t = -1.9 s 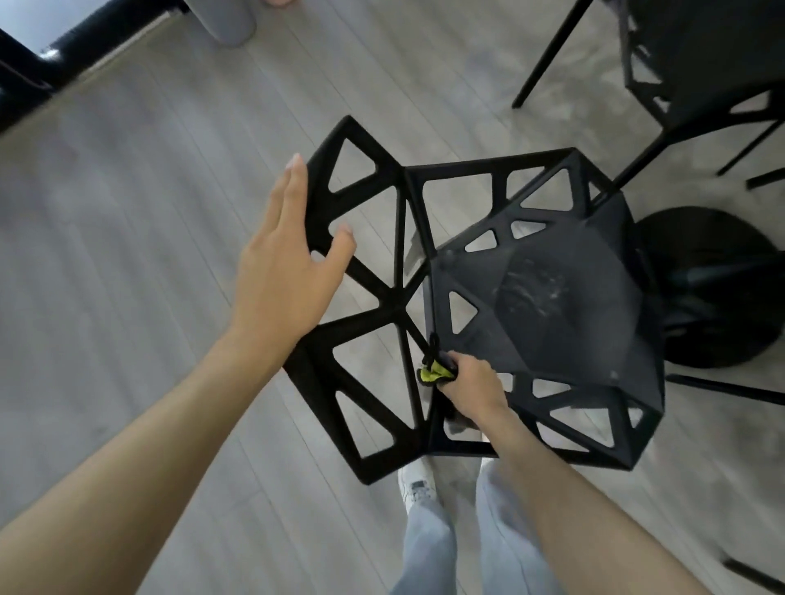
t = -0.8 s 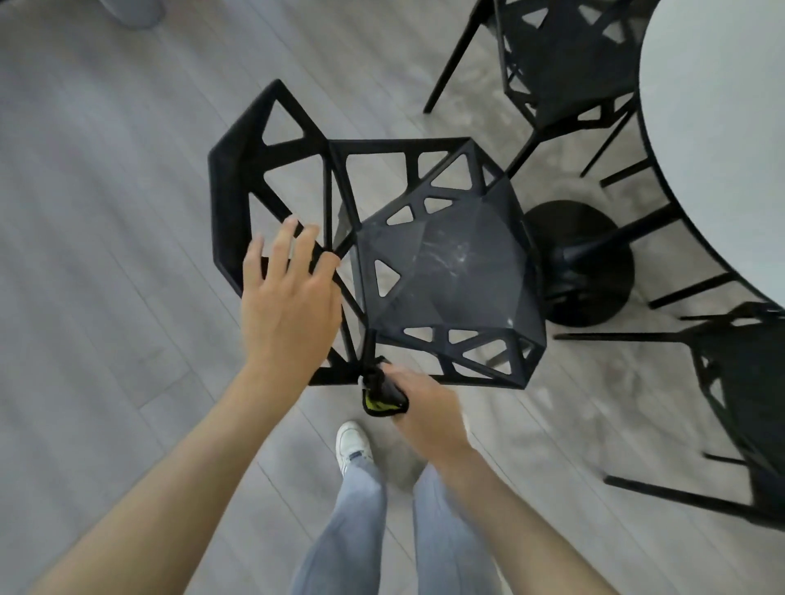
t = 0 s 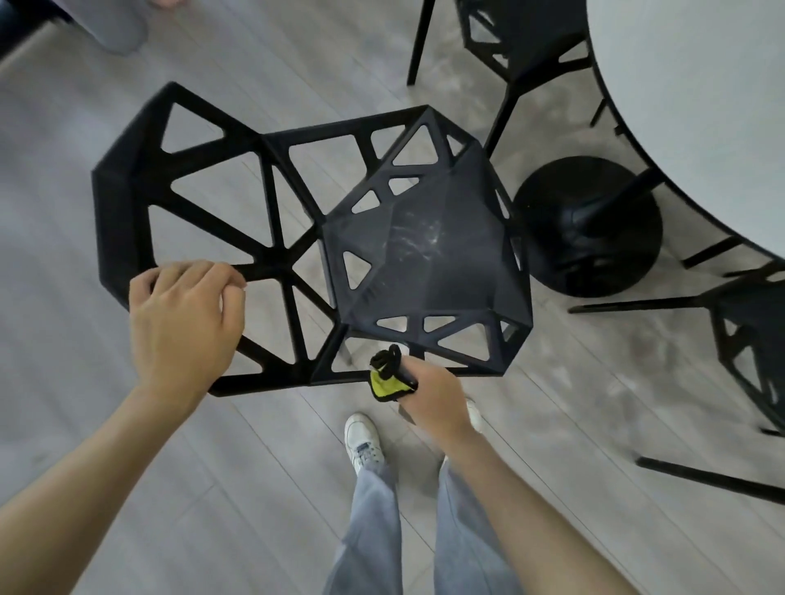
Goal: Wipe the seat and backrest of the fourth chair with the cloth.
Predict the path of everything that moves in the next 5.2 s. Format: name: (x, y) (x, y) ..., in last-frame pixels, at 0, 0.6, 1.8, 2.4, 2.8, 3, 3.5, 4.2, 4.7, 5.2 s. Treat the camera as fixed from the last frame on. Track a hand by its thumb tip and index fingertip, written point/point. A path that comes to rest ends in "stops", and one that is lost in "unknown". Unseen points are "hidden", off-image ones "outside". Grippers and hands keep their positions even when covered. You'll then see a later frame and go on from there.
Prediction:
grey and yellow cloth: (391, 377) (462, 357) (402, 333) (395, 331) (392, 328) (401, 327) (398, 335) (447, 356) (459, 330) (480, 348)
black geometric cut-out chair: (350, 252) (348, 245) (324, 238) (310, 237) (307, 235) (312, 236) (317, 236) (317, 239) (327, 242) (325, 238)
left hand: (220, 277)/(230, 284) (223, 270)/(235, 284) (229, 275)/(231, 289) (231, 275)/(233, 288) (234, 278)/(233, 289) (236, 277)/(235, 290) (241, 280)/(236, 290) stops
right hand: (396, 385)/(398, 387) (481, 364)/(455, 354) (415, 337)/(401, 322) (410, 324)/(388, 322) (408, 332)/(392, 319) (416, 326)/(398, 318) (415, 338)/(395, 330) (464, 367)/(444, 353) (472, 333)/(452, 321) (495, 356)/(477, 343)

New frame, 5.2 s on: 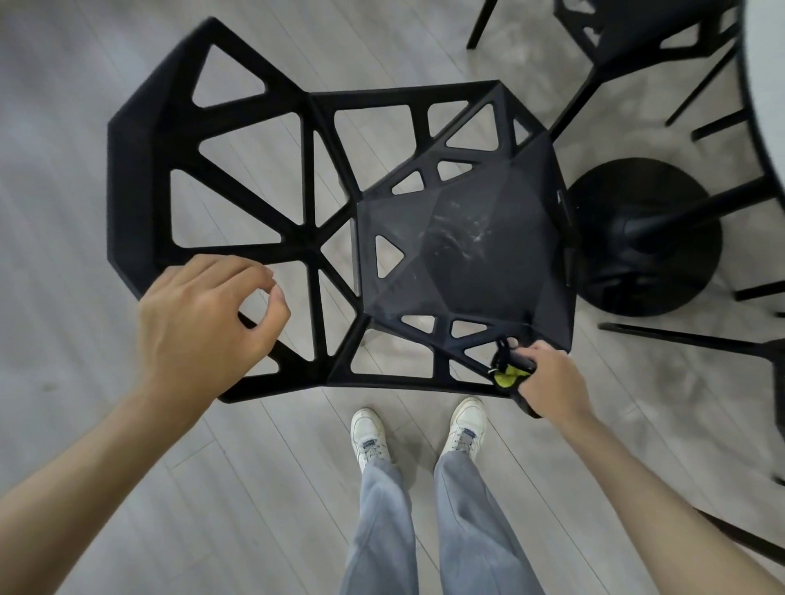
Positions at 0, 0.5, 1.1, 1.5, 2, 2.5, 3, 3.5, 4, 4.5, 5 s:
grey and yellow cloth: (512, 367) (518, 327) (490, 383) (430, 392) (420, 400) (441, 370) (428, 320) (377, 312) (403, 318) (434, 273) (475, 234)
black geometric cut-out chair: (370, 236) (374, 236) (370, 232) (363, 221) (375, 229) (370, 225) (351, 204) (359, 193) stops
left hand: (272, 276)/(265, 282) (274, 278)/(268, 276) (252, 251)/(239, 227) (299, 231)/(304, 208) (391, 323)/(386, 308) (377, 323)/(378, 307) (340, 280)/(342, 270) (317, 223)/(307, 202) (301, 228)/(300, 218) (313, 226)/(293, 217) (316, 229)/(300, 215)
right hand: (527, 378)/(508, 361) (540, 337)/(524, 327) (495, 399)/(486, 379) (438, 397)/(429, 384) (420, 407)/(419, 381) (445, 388)/(438, 351) (436, 334)/(423, 297) (384, 309)/(372, 294) (401, 323)/(393, 300) (430, 281)/(430, 254) (469, 238)/(473, 206)

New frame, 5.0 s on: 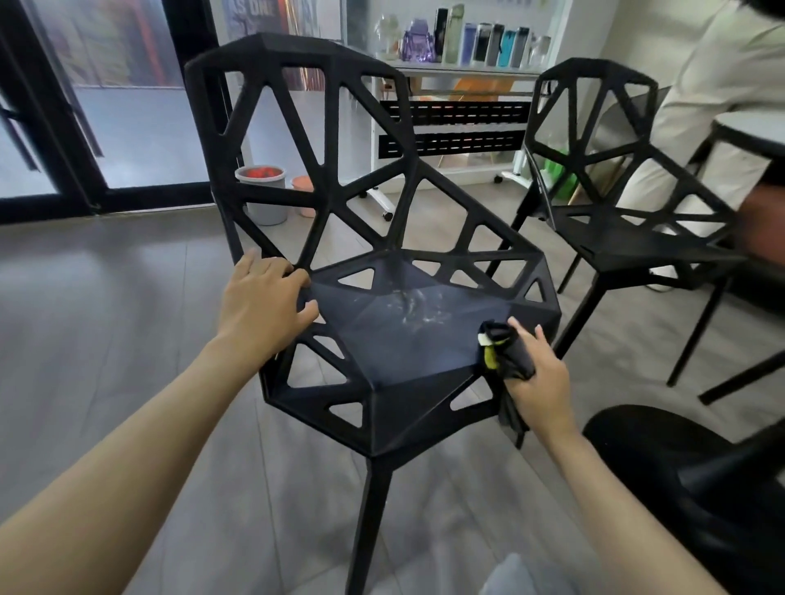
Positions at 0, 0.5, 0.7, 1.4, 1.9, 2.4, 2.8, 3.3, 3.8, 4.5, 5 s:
grey and yellow cloth: (505, 358) (485, 381) (535, 331) (525, 325) (394, 370) (486, 299) (371, 342) (446, 292) (344, 326) (338, 322) (390, 291)
black geometric cut-out chair: (374, 280) (373, 281) (374, 280) (381, 278) (374, 276) (357, 264) (346, 266) (353, 269) (348, 265) (358, 267) (358, 264)
left hand: (312, 300)/(299, 285) (305, 312)/(296, 293) (303, 311)/(296, 292) (312, 315)/(303, 292) (320, 308)/(306, 290) (315, 303)/(307, 294) (318, 294)/(313, 277) (316, 255)/(320, 248) (315, 249)/(318, 243) (314, 246)/(317, 242) (316, 236)/(310, 237)
right hand: (498, 359)/(502, 324) (498, 388)/(479, 340) (543, 341)/(543, 293) (539, 333)/(525, 297) (395, 381)/(381, 350) (490, 308)/(486, 279) (366, 355)/(368, 318) (443, 297)/(452, 273) (347, 333)/(336, 297) (338, 330)/(328, 295) (391, 294)/(394, 268)

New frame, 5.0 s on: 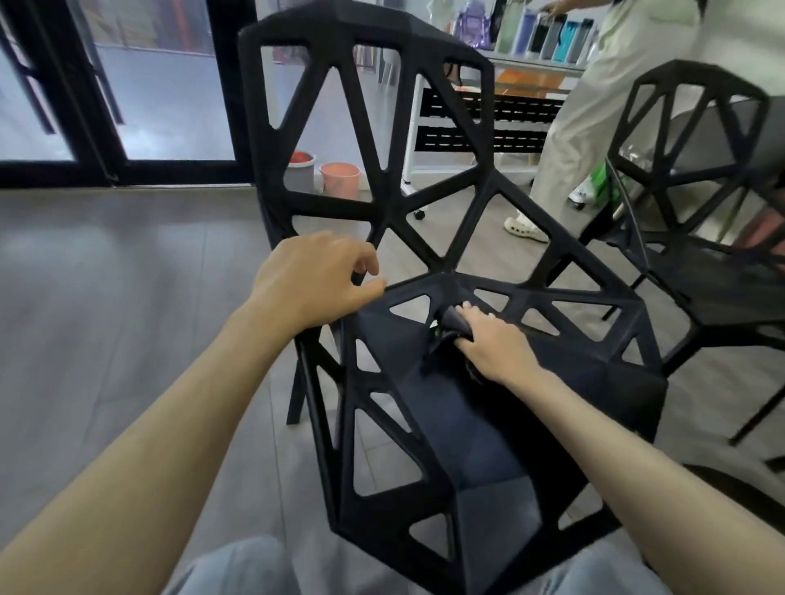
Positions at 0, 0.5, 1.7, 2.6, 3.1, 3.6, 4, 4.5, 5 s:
grey and yellow cloth: (453, 331) (438, 311) (388, 366) (525, 348) (603, 369) (603, 333) (576, 342) (510, 394) (520, 346)
black geometric cut-out chair: (435, 313) (437, 305) (446, 304) (452, 314) (449, 314) (439, 316) (411, 299) (368, 296) (373, 296)
left hand: (387, 273)/(376, 270) (383, 278)/(369, 278) (377, 262)/(366, 266) (370, 279)/(366, 258) (373, 299)/(363, 299) (378, 357)/(366, 299) (319, 295)/(306, 256) (241, 265)/(238, 237) (319, 320)/(298, 295)
right hand: (455, 337)/(458, 303) (452, 317)/(443, 280) (394, 374)/(369, 334) (536, 345)/(520, 311) (614, 374)/(595, 343) (607, 334)/(601, 305) (586, 348)/(586, 320) (511, 402)/(505, 361) (527, 338)/(518, 321)

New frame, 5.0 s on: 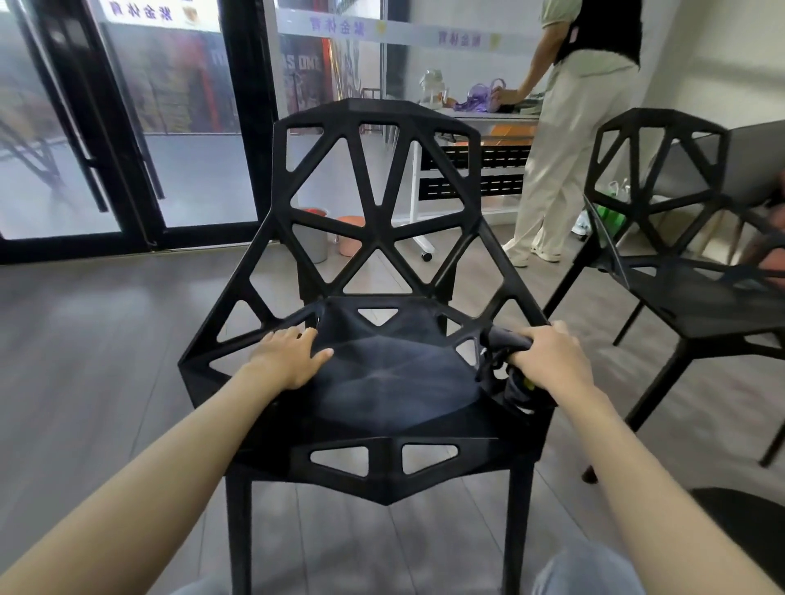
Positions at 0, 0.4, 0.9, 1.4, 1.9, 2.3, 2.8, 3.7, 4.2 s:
grey and yellow cloth: (505, 361) (492, 407) (480, 427) (514, 434) (520, 414) (454, 397) (500, 421) (477, 462) (493, 489)
black geometric cut-out chair: (374, 325) (367, 336) (361, 340) (360, 344) (358, 342) (358, 343) (357, 340) stops
left hand: (330, 348)/(312, 329) (336, 350)/(318, 329) (402, 353)/(387, 338) (410, 347)/(390, 330) (407, 344)/(384, 320) (405, 342)/(385, 322) (407, 340)/(382, 319) stops
right hand: (511, 353)/(503, 339) (508, 407)/(492, 377) (499, 453)/(477, 400) (542, 462)/(505, 406) (558, 442)/(510, 392) (479, 406)/(460, 393) (519, 423)/(483, 388) (485, 512)/(470, 449) (498, 514)/(478, 461)

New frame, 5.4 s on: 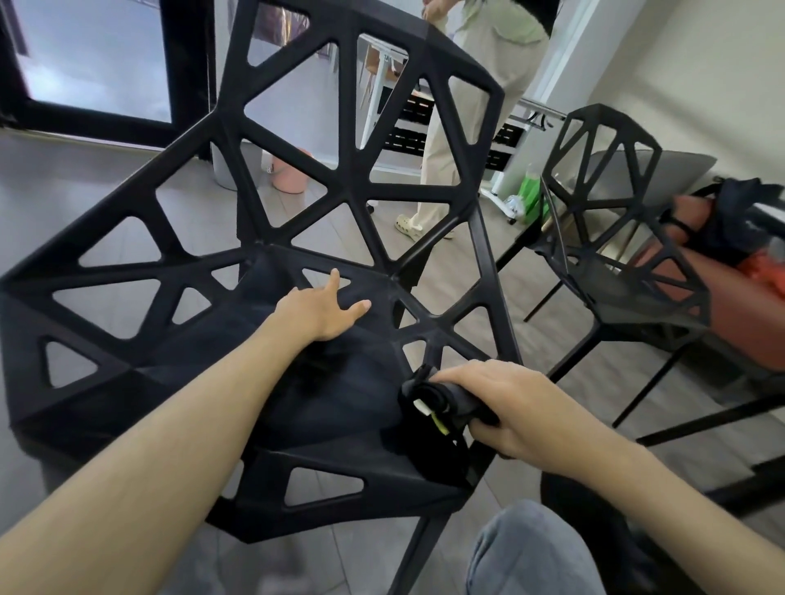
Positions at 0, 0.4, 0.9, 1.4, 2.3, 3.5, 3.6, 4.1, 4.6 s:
grey and yellow cloth: (444, 405) (410, 334) (478, 385) (403, 354) (405, 346) (362, 282) (367, 302) (453, 312) (450, 288)
left hand: (368, 300)/(334, 268) (369, 295)/(336, 278) (369, 297)/(338, 285) (367, 297)/(336, 291) (336, 295)/(334, 291) (336, 296)/(336, 299) stops
right hand: (479, 425)/(433, 387) (431, 349)/(410, 325) (503, 422)/(487, 383) (416, 375)/(409, 355) (428, 356)/(406, 331) (381, 285)/(373, 268) (386, 312)/(378, 298) (482, 308)/(468, 301) (475, 274)/(466, 272)

